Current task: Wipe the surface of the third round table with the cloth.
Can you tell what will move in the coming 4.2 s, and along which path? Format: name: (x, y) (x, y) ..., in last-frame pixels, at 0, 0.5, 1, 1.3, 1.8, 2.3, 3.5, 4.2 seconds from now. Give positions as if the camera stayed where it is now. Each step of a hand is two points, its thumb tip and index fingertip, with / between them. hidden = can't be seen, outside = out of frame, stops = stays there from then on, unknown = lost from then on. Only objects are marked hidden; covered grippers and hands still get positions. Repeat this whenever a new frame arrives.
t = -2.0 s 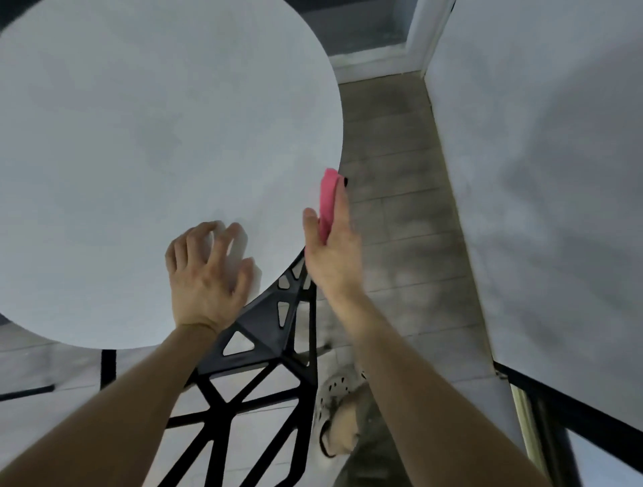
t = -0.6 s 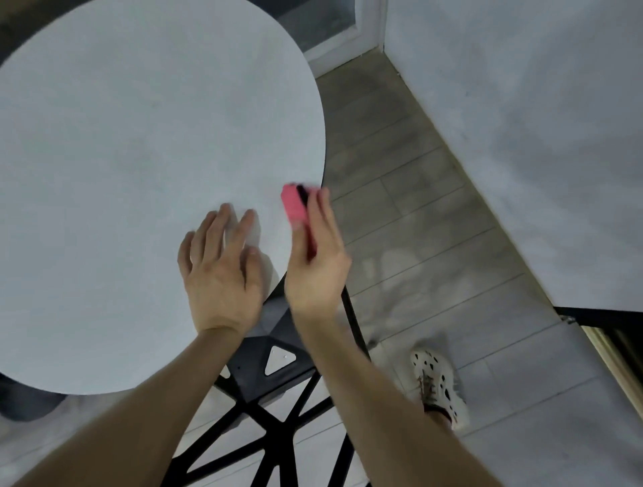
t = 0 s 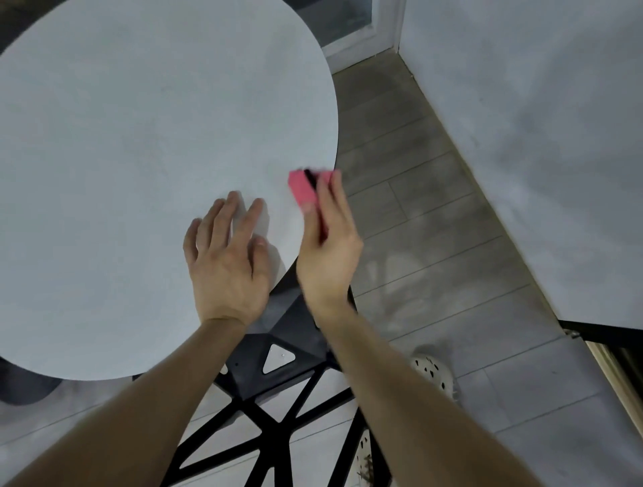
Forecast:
pink cloth with black trim: (309, 194) (306, 215) (319, 173) (322, 124) (317, 81) (296, 17) outside outside
left hand: (253, 236)/(253, 200) (251, 234)/(255, 199) (250, 238)/(253, 201) (249, 239)/(251, 202) (252, 219)/(246, 202) (232, 20)/(209, 6) (233, 33)/(208, 19) (236, 34)/(211, 24)
right hand: (307, 195)/(317, 170) (302, 220)/(313, 193) (312, 177)/(324, 151) (321, 131)/(333, 99) (307, 84)/(315, 64) (289, 8)/outside (275, 3)/outside outside

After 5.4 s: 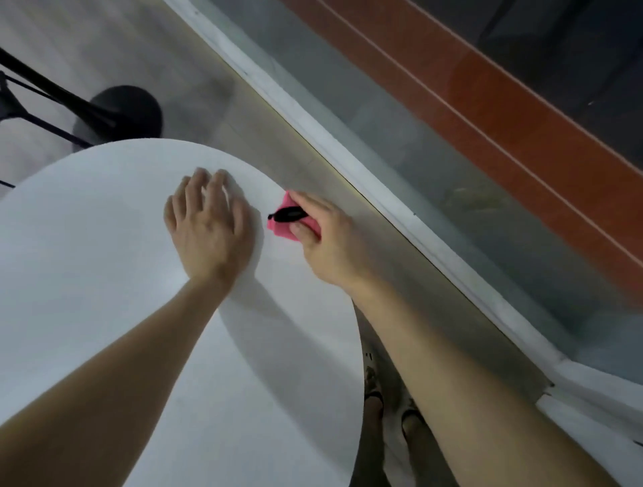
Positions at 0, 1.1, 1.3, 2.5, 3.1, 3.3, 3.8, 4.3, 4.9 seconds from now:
pink cloth with black trim: (291, 218) (192, 153) (219, 158) (111, 153) (22, 191) outside outside outside outside
left hand: (232, 196)/(219, 176) (228, 204)/(183, 182) (231, 208)/(184, 184) (23, 211)/outside (35, 226)/(1, 236) (36, 227)/outside (46, 228)/outside (37, 234)/(2, 263) outside
right hand: (299, 223)/(289, 190) (194, 149)/(176, 131) (220, 162)/(198, 137) (117, 151)/(83, 142) (24, 186)/outside outside outside outside outside

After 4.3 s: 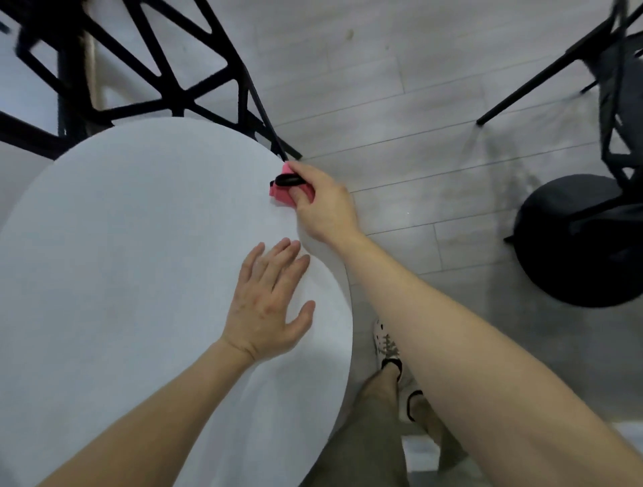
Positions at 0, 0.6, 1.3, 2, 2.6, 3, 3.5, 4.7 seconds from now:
pink cloth with black trim: (290, 186) (240, 145) (213, 132) (174, 125) (111, 139) (114, 131) (12, 222) (136, 194)
left hand: (306, 292)/(296, 249) (194, 167)/(173, 150) (198, 173)/(176, 158) (205, 178)/(180, 159) (173, 167)/(142, 165) (147, 177)/(64, 209) (147, 178)/(65, 210) (242, 249)/(182, 334)
right hand: (295, 187)/(288, 159) (245, 145)/(231, 121) (219, 134)/(195, 111) (178, 124)/(151, 112) (116, 136)/(94, 134) (121, 132)/(88, 131) (12, 216)/(1, 227) (130, 218)/(100, 216)

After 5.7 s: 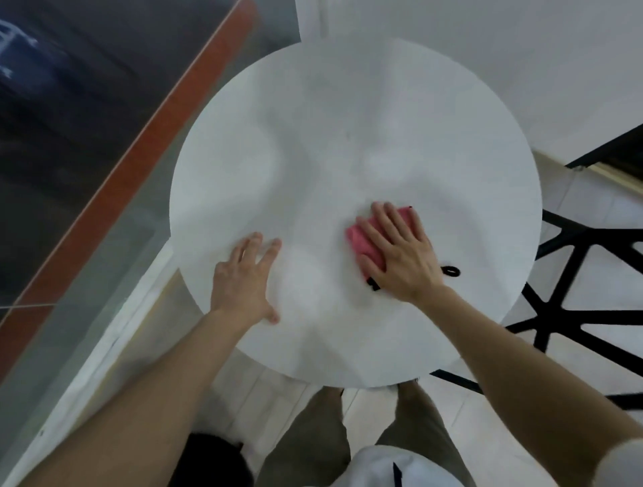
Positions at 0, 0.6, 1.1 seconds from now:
pink cloth with black trim: (382, 243) (390, 299) (387, 318)
left hand: (286, 319)/(278, 230) (281, 312)/(285, 244) (376, 301)/(370, 293)
right hand: (363, 253)/(366, 215) (365, 309)/(373, 269) (413, 306)/(408, 302)

